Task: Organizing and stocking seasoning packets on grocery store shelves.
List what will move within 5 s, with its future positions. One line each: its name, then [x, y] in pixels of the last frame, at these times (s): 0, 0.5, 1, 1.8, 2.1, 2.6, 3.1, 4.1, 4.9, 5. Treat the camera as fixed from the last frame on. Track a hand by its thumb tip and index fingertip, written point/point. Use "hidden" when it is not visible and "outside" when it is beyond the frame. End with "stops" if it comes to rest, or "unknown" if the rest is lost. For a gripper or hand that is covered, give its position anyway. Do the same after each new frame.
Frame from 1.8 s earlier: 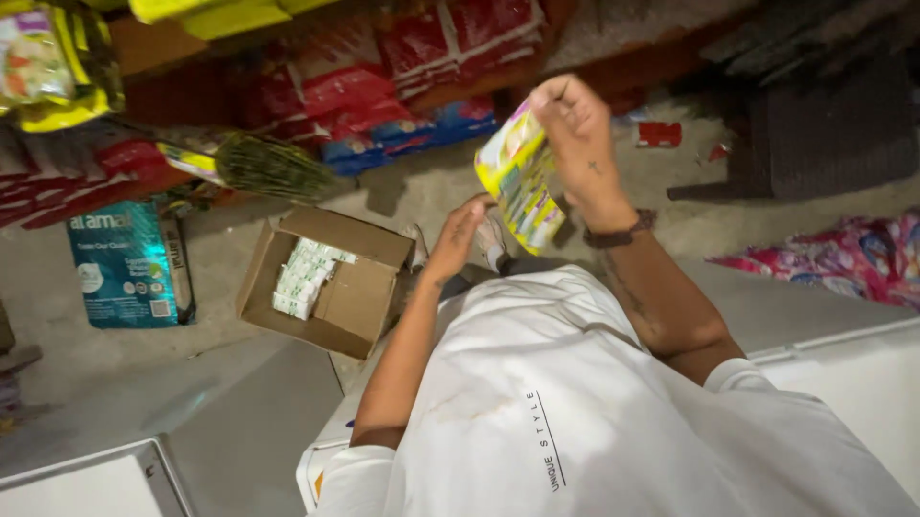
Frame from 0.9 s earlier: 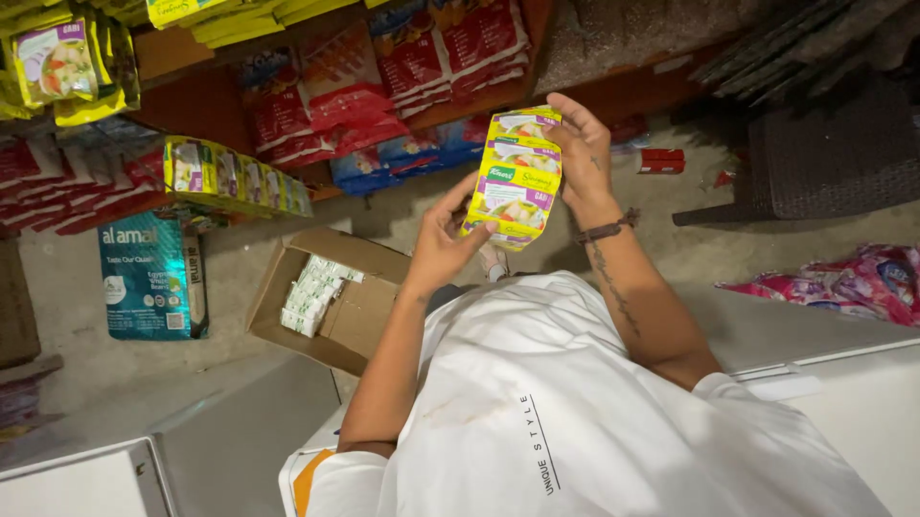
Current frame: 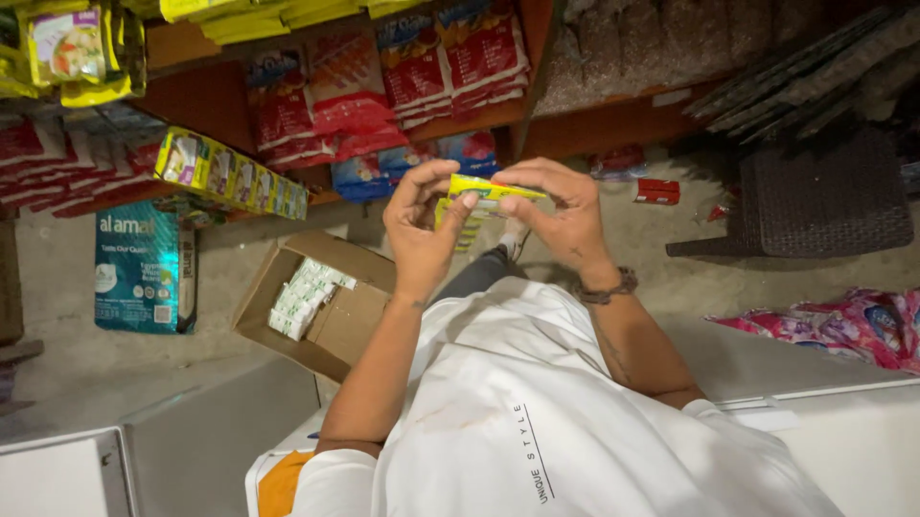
yellow Knorr seasoning packet strip: [482, 198] [509, 185] [458, 150] [454, 197] [465, 190] [472, 188] [451, 181] [460, 211] [464, 184] [460, 181]
left hand: [473, 198]/[453, 168] [503, 211]/[499, 185] [450, 163]/[450, 150] [435, 201]/[432, 182] [453, 194]/[435, 172] [462, 190]/[431, 159] [445, 193]/[450, 185] [442, 206]/[437, 192] [443, 170]/[420, 150] [440, 165]/[416, 147]
right hand: [507, 215]/[499, 180] [514, 160]/[510, 157] [502, 219]/[495, 155] [503, 183]/[486, 183] [504, 184]/[481, 183] [519, 173]/[484, 173] [483, 198]/[470, 182] [503, 174]/[483, 171] [496, 154]/[477, 150] [496, 149]/[472, 146]

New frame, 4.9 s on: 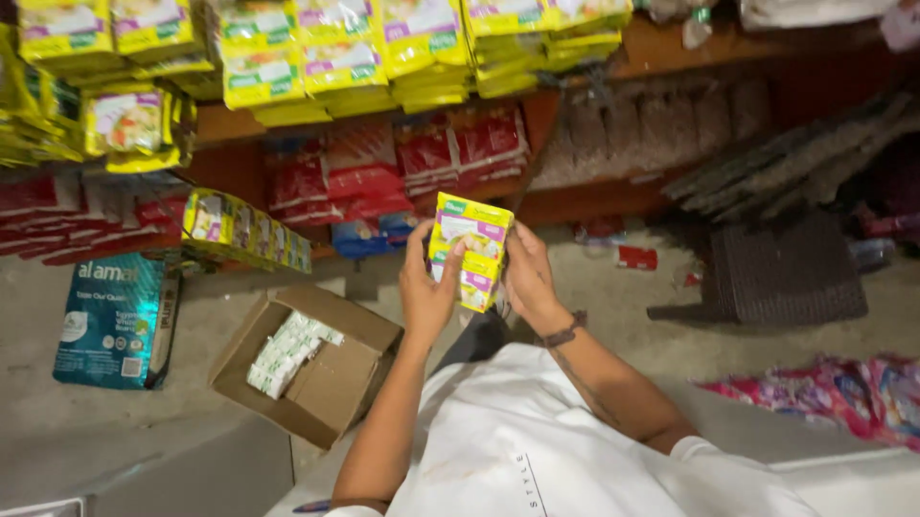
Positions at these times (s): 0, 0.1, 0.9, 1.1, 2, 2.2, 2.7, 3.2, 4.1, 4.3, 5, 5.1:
yellow Knorr seasoning packet strip: [470, 250] [467, 246] [407, 153] [355, 113] [281, 61] [285, 56] [277, 63] stops
yellow Knorr seasoning packet strip: hidden hidden hidden hidden hidden hidden hidden [234, 239] [215, 221] [196, 216] [251, 216] [303, 214]
left hand: [460, 243]/[438, 222] [457, 239]/[434, 219] [394, 185]/[341, 141] [329, 170]/[277, 117] [311, 119]/[280, 90] [311, 115]/[281, 85] [240, 194]/[191, 181] [229, 246]/[206, 232] [197, 236]/[195, 231] [199, 235]/[200, 230] [222, 240]/[212, 240] [227, 241]/[210, 240]
right hand: [503, 227]/[486, 222] [504, 223]/[482, 219] [420, 139]/[409, 123] [375, 91]/[371, 67] [280, 64]/outside [294, 68]/[274, 17] [230, 105]/[223, 80] [247, 262]/[257, 236] [211, 243]/[230, 206] [215, 237]/[215, 196] [295, 253]/[299, 207] [314, 251]/[324, 204]

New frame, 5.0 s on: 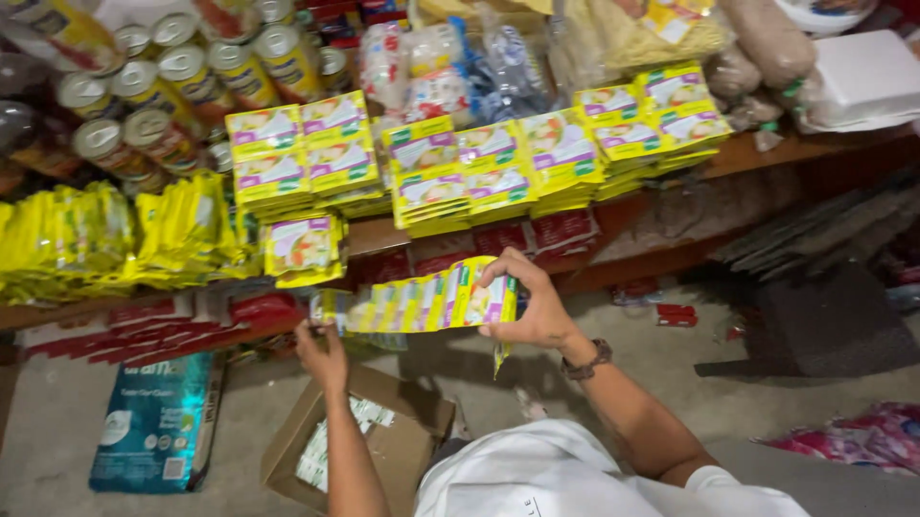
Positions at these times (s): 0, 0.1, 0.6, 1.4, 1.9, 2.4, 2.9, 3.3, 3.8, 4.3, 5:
yellow Knorr seasoning packet strip: [438, 302] [494, 295] [579, 311] [554, 334] [540, 348] [542, 364] [545, 363] [539, 354] [545, 355] [513, 344] [462, 339]
left hand: [330, 322]/[317, 323] [334, 322]/[315, 323] [565, 372]/[552, 346] [534, 357]/[533, 355] [529, 342]/[522, 338] [525, 344]/[515, 346] [530, 344]/[510, 347] [525, 335]/[522, 333] [515, 342]/[524, 331] [507, 341]/[505, 330] [439, 344]/[446, 331]
right hand: [484, 333]/[486, 289] [509, 330]/[514, 284] [566, 308]/[589, 288] [584, 295]/[578, 265] [582, 325]/[552, 323] [556, 346]/[551, 340] [552, 348]/[552, 341] [546, 337]/[547, 330] [565, 333]/[550, 339] [555, 353]/[547, 324] [504, 380]/[494, 369]

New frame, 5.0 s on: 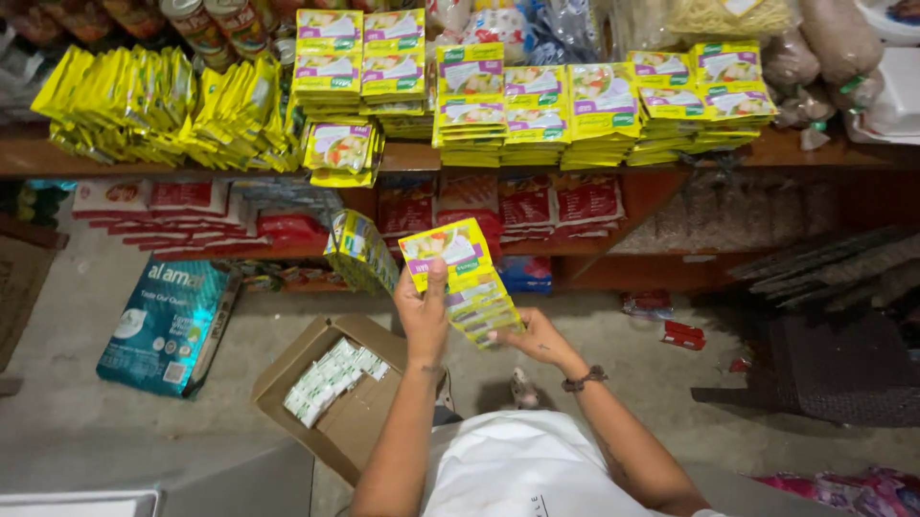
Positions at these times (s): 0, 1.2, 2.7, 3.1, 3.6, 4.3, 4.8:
yellow Knorr seasoning packet strip: [460, 280] [508, 300] [521, 310] [505, 308] [489, 312] [493, 312] [510, 307]
left hand: [437, 265]/[446, 260] [497, 302]/[486, 283] [511, 304]/[512, 297] [499, 302]/[505, 295] [478, 304]/[486, 302] [482, 303]/[491, 301] [513, 314]/[511, 305]
right hand: [490, 336]/[484, 325] [539, 284]/[517, 289] [532, 308]/[526, 301] [538, 304]/[530, 287] [538, 319]/[532, 276] [551, 352]/[557, 282] [531, 319]/[534, 308]

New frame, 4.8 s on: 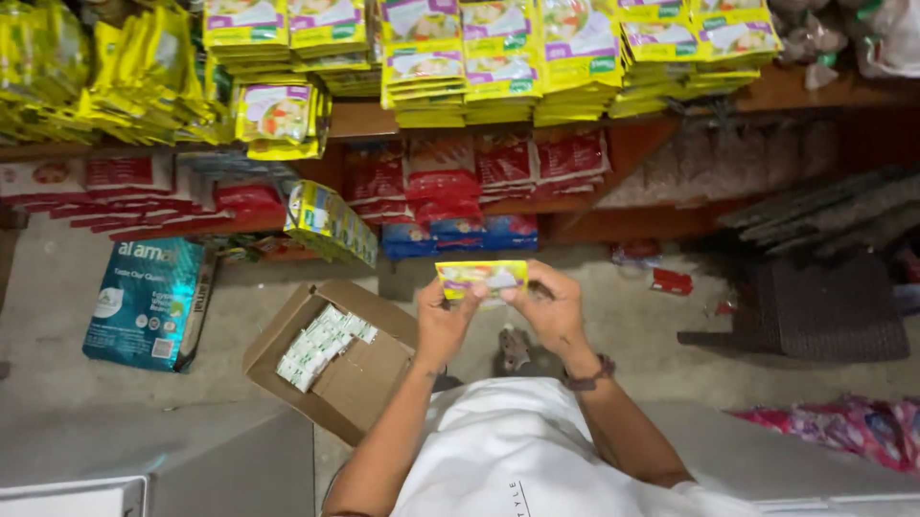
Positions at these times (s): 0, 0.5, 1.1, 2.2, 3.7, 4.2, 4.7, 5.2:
yellow Knorr seasoning packet strip: [482, 280] [454, 266] [465, 285] [464, 303] [492, 280] [505, 281] [477, 233] [451, 181]
left hand: [483, 288]/[482, 278] [446, 266]/[451, 254] [465, 273]/[461, 268] [465, 278]/[457, 281] [492, 289]/[470, 272] [496, 294]/[478, 272] [476, 231]/[460, 217] [416, 168]/[427, 159]
right hand: [505, 291]/[508, 279] [511, 284]/[503, 280] [503, 277]/[496, 265] [513, 278]/[508, 271] [537, 265]/[518, 269] [520, 272]/[513, 269] [499, 252]/[498, 229] [527, 214]/[527, 189]

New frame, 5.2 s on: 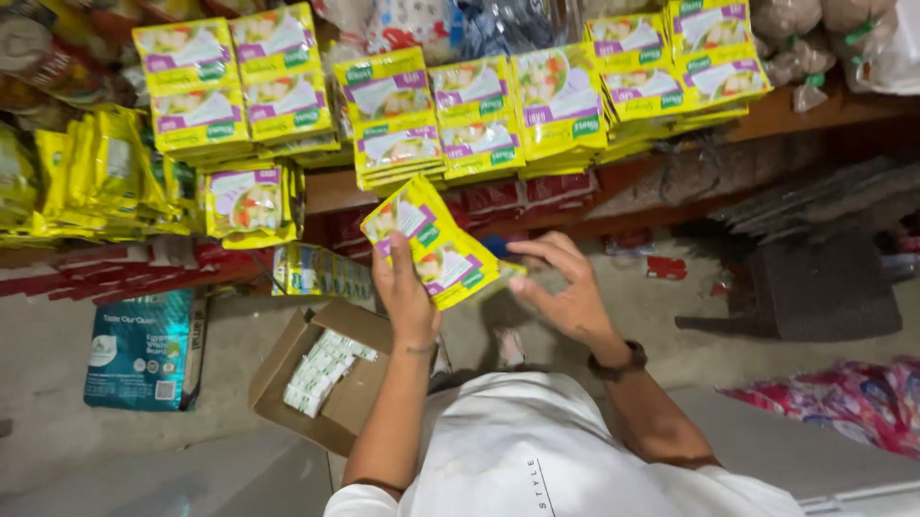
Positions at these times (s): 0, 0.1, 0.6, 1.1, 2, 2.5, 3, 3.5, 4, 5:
yellow Knorr seasoning packet strip: [431, 244] [427, 247] [407, 269] [308, 247] [467, 90] [451, 105] stops
yellow Knorr seasoning packet strip: hidden hidden hidden hidden hidden hidden [280, 270] [274, 269] [282, 271] [537, 296]
left hand: [393, 242]/[404, 227] [390, 243]/[400, 229] [385, 273]/[373, 250] [277, 266]/[247, 229] [406, 157]/[390, 128] [301, 256]/[289, 251] [276, 286]/[264, 275] [242, 290]/[251, 285] [255, 282]/[260, 277] [520, 329]/[517, 323]
right hand: [514, 283]/[512, 252] [516, 290]/[515, 249] [432, 292]/[442, 230] [313, 245]/[316, 175] [467, 82]/[476, 44] [322, 243]/[325, 248] [285, 303]/[279, 245] [289, 291]/[290, 238] [344, 292]/[342, 233] [541, 277]/[556, 251]

